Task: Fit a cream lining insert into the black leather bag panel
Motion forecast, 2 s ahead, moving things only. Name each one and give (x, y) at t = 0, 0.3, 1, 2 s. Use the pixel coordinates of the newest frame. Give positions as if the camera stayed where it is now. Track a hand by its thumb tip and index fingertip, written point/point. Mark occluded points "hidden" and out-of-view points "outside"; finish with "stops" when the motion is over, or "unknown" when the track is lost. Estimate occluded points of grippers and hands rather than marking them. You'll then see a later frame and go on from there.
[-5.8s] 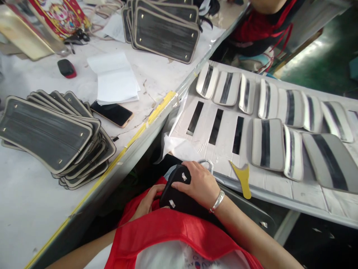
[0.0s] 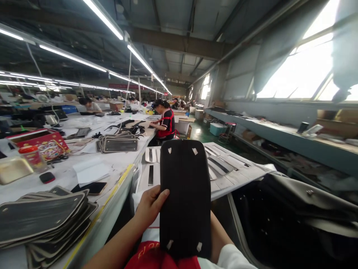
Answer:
black leather bag with studded base: (185, 198) (178, 195) (176, 201) (180, 200)
left hand: (166, 191)/(165, 198) (161, 179)/(153, 190) (167, 203)/(164, 201) (169, 199)/(169, 201)

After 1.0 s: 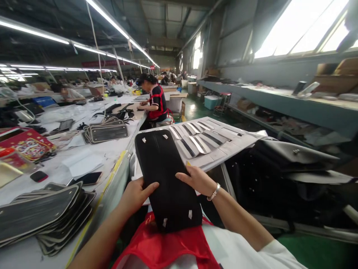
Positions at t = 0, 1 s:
right hand: (175, 173)/(182, 177) (183, 176)/(192, 182)

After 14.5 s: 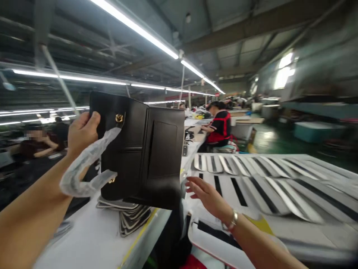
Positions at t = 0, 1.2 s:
right hand: (191, 183)/(187, 181) (294, 145)/(284, 141)

